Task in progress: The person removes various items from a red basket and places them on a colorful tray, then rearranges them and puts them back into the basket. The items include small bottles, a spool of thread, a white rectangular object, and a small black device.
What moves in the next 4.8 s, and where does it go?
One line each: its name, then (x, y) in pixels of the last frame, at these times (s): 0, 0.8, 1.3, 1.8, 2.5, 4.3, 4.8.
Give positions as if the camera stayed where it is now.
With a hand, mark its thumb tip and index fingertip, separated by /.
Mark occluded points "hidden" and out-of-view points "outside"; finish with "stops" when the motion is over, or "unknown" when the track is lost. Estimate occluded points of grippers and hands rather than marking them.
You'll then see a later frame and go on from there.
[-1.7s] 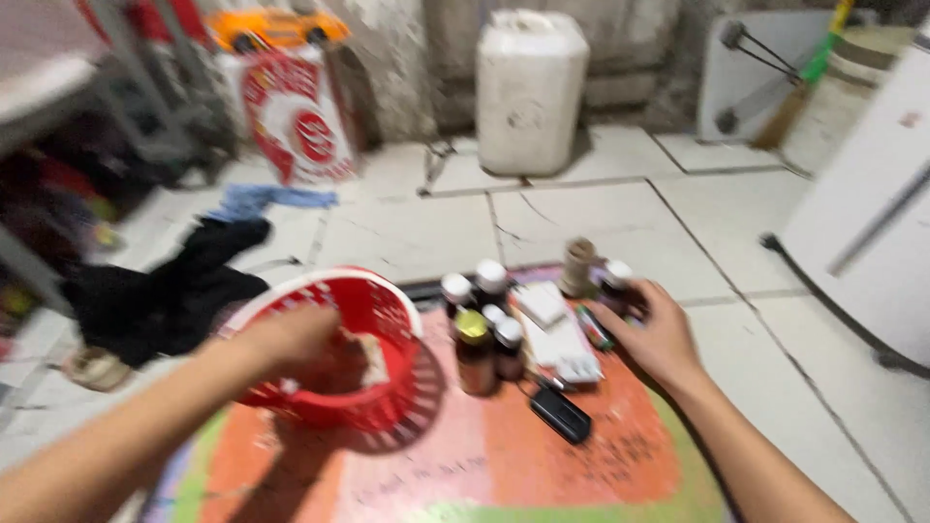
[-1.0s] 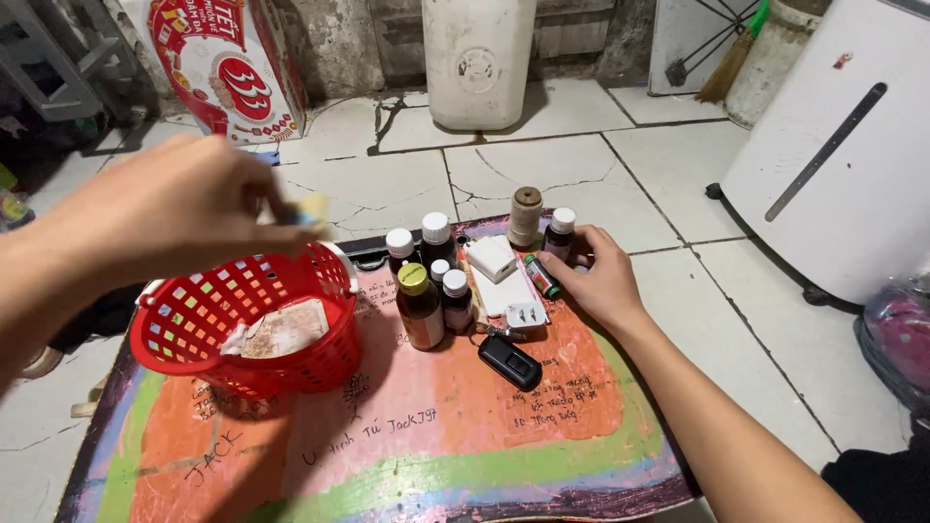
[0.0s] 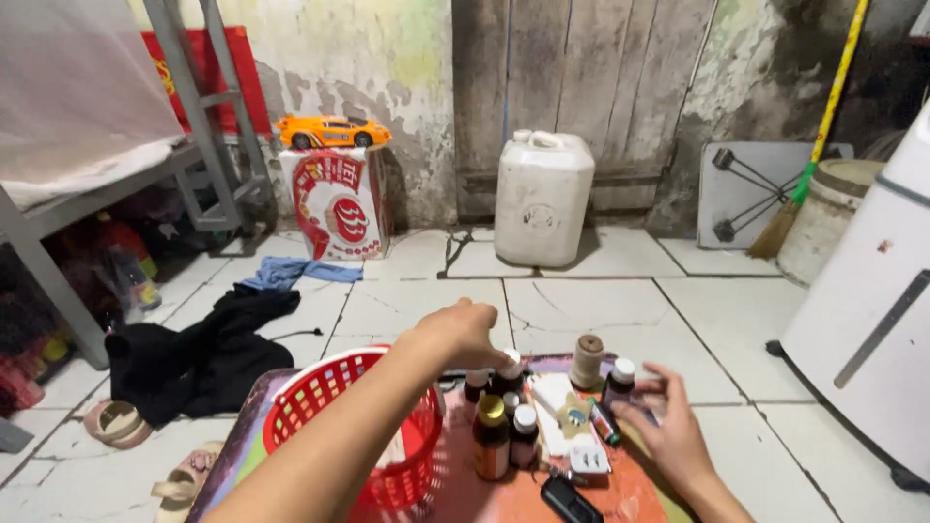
dark bottle with white cap: (475, 386) (468, 389) (463, 391) (432, 343) (339, 416) (305, 434) (305, 434)
large dark bottle with white cap: (507, 373) (500, 367) (487, 364) (456, 310) (376, 375) (358, 445) (358, 445)
small bottle with white cap: (511, 404) (511, 404) (511, 404) (482, 378) (434, 336) (406, 410) (406, 410)
small dark bottle with white cap: (523, 436) (524, 430) (521, 427) (516, 433) (452, 373) (408, 437) (408, 437)
left hand: (514, 368)/(488, 337) (504, 388)/(509, 364) (493, 380)/(486, 360) (459, 318)/(450, 306) (369, 386)/(367, 377) unknown
right hand: (615, 405)/(641, 368) (505, 462)/(513, 392) (516, 454)/(510, 396) (505, 436)/(490, 409) (414, 380)/(418, 339) unknown

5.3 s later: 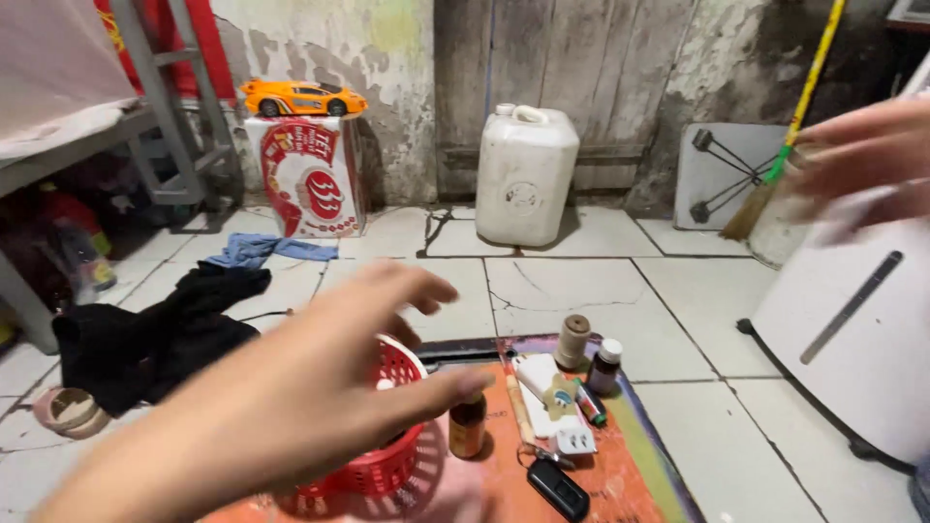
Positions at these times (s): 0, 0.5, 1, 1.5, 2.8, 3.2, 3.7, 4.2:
brown bottle with yellow cap: (466, 421) (475, 424) (493, 412) (319, 329) (311, 386) stops
purple-label bottle with white cap: (603, 366) (603, 380) (624, 360) (467, 326) hidden hidden hidden (396, 388)
spool of thread: (573, 341) (576, 348) (602, 324) (443, 288) hidden hidden hidden (356, 409)
white charger block: (536, 375) (536, 375) (536, 375) (536, 375) (536, 375) (531, 378) (527, 373) (507, 376)
wooden-handled tool with red tip: (516, 395) (516, 395) (516, 395) (516, 395) (516, 395) (516, 395) (519, 396) (525, 419)
small clear vial: hidden hidden hidden hidden hidden (464, 407) (472, 393) (473, 341)
left hand: (472, 379)/(451, 312) (483, 434)/(483, 390) (496, 434)/(498, 387) (342, 345)/(320, 332) (493, 401)/(498, 343) (466, 407)/(470, 379) (472, 388)/(469, 374) (469, 342)/(469, 332)

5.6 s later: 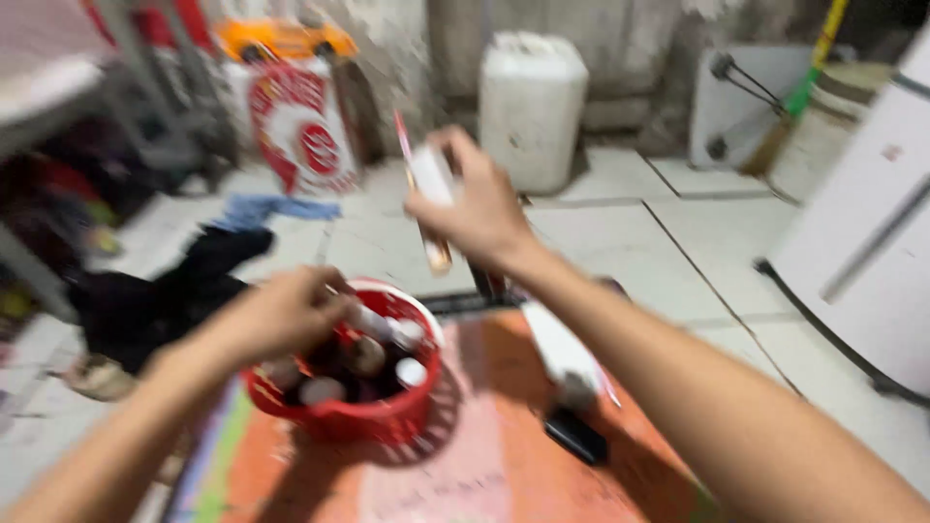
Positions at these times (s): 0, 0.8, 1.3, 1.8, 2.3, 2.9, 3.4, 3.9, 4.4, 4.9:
white charger block: (432, 174) (356, 294) (382, 349) (393, 351) stops
white plug adapter: (577, 389) (577, 389) (577, 389) (576, 375) (580, 370) (429, 299) (379, 320) (375, 318) stops
black key fob: (575, 437) (575, 437) (575, 437) (575, 437) (583, 444) (356, 338) (318, 352) (325, 358) (333, 364) (333, 364)
flat white rectangular device: (557, 341) (557, 341) (557, 341) (557, 341) (557, 341) (557, 341) (557, 341) (557, 341) (567, 332) (515, 247)
wooden-handled tool with red tip: (421, 203) (338, 308) (337, 328) (350, 325) stops
thin pink stick: (609, 386) (609, 386) (609, 386) (609, 386) (609, 386) (609, 386) (607, 381) (605, 377) (609, 374) (563, 281)
left hand: (346, 304)/(345, 305) (326, 317)/(331, 275) (322, 295)/(318, 283) (539, 405)/(516, 362) (604, 475)/(560, 396) (396, 363)/(371, 329) (346, 376)/(322, 336) (422, 342)/(413, 319) (582, 336)/(526, 319) (530, 263)/(498, 228)
right hand: (414, 203)/(429, 161) (336, 321)/(343, 286) (366, 354)/(373, 309) (562, 400)/(568, 361) (569, 380)/(575, 361) (421, 301)/(429, 292) (372, 312)/(400, 298) (581, 368)/(604, 348) (590, 386)/(600, 361) (546, 290)/(555, 288)

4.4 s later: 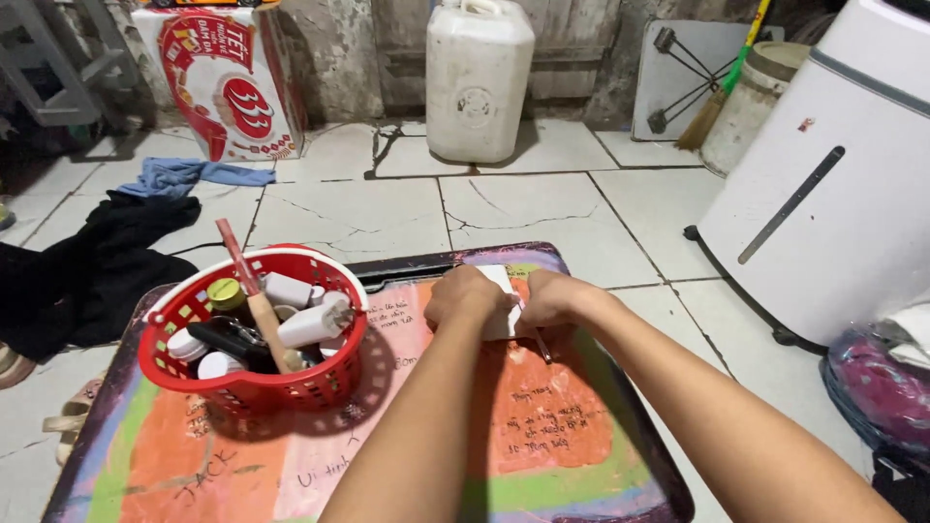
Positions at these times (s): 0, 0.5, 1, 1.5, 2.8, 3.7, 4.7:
red plastic basket: (254, 334) (254, 334) (254, 334) (254, 334) (254, 334) (322, 328) (276, 321)
flat white rectangular device: (497, 301) (425, 211) (142, 275) (201, 290) (292, 213) (305, 315) (257, 297)
thin pink stick: (541, 341) (482, 244) hidden hidden hidden hidden (272, 254)
left hand: (516, 305)/(462, 290) (451, 230)/(421, 194) (185, 259)/(164, 230) (224, 263)/(194, 272) (200, 286)/(213, 290) (223, 264)/(248, 266) (185, 272)/(207, 271)
right hand: (521, 353)/(534, 329) (473, 259)/(484, 256) (292, 267)/(285, 267) (303, 285)/(308, 303) (286, 228)/(272, 204) (363, 307)/(309, 283) (337, 258)/(339, 239)

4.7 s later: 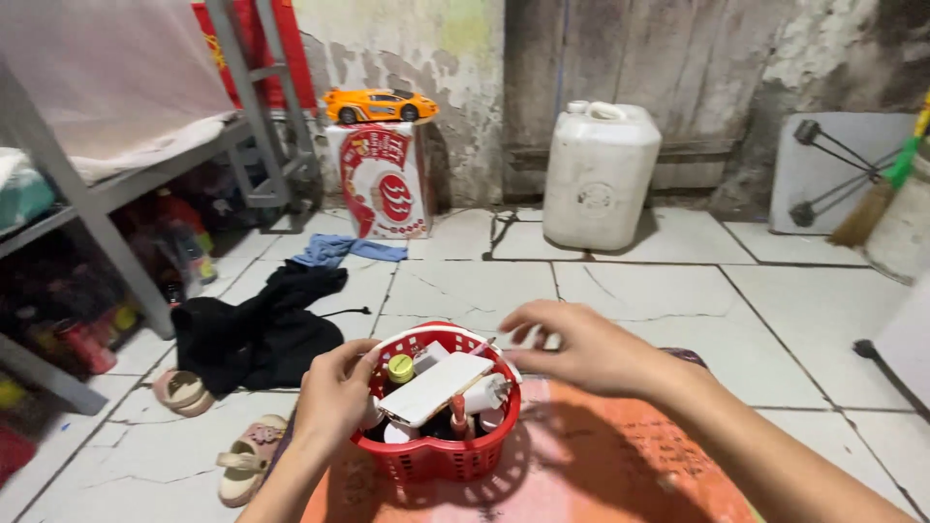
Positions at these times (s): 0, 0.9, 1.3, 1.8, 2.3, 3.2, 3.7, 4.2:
red plastic basket: (436, 407) (389, 414) stops
white charger block: (484, 394) (449, 393) (506, 348) (588, 353) (598, 369) (611, 391) hidden hidden
flat white rectangular device: (434, 388) (433, 386) (432, 385) (407, 350) (598, 413) (594, 423) (563, 423) (563, 423)
wooden-handled tool with red tip: (459, 414) (417, 404) (412, 403) (388, 364) (597, 411) (565, 400) (564, 327) (558, 389)
left hand: (372, 353)/(384, 352) (420, 416)/(419, 404) (414, 411)/(432, 390) (398, 356)/(402, 324) (573, 376)/(570, 384) (560, 366)/(548, 374) (574, 333)/(579, 348) (493, 392)/(491, 341)
right hand: (508, 362)/(503, 340) (462, 401)/(468, 368) (510, 364)/(520, 339) (595, 357)/(613, 352) (623, 426)/(630, 402) (626, 410)/(616, 385) (584, 396)/(577, 386) (589, 408)/(596, 396)

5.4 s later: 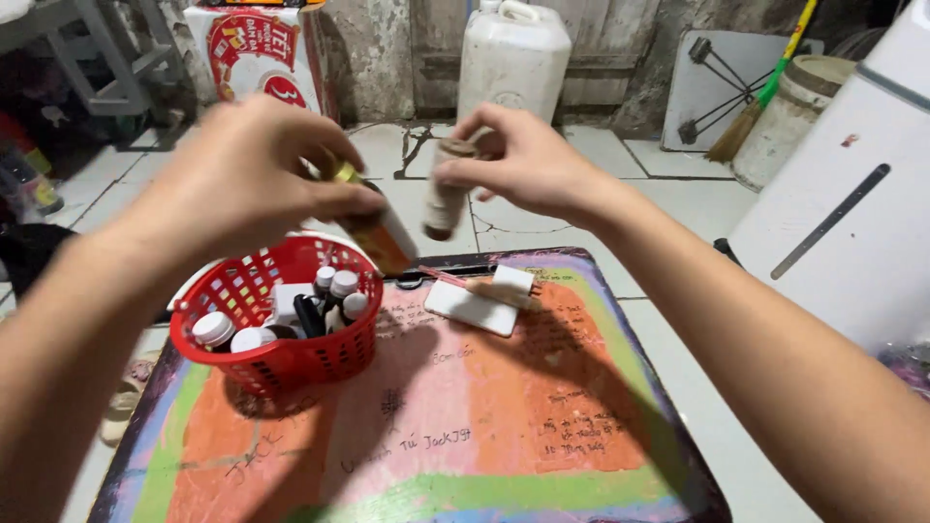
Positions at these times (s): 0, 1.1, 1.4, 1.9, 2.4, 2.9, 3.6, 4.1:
brown bottle with yellow cap: (372, 221) (474, 248) (479, 250) (480, 242) stops
small dark bottle with white cap: (353, 308) (353, 308) (353, 308) (353, 308) hidden hidden hidden (500, 209)
purple-label bottle with white cap: (343, 288) (343, 288) (343, 288) (343, 288) hidden hidden hidden (530, 236)
spool of thread: (448, 189) (539, 244) (541, 243) (537, 250) stops
left hand: (377, 204)/(356, 186) (480, 233)/(485, 215) (491, 240)/(490, 218) (398, 201)/(374, 176) (313, 303)/(324, 270) (274, 301)/(294, 283) (315, 254)/(325, 248) (337, 270)/(325, 262)
right hand: (437, 174)/(450, 156) (538, 248)/(533, 226) (534, 258)/(529, 225) (481, 184)/(488, 131) (334, 312)/(323, 264) (351, 317)/(327, 272) (307, 276)/(295, 254) (503, 186)/(506, 176)

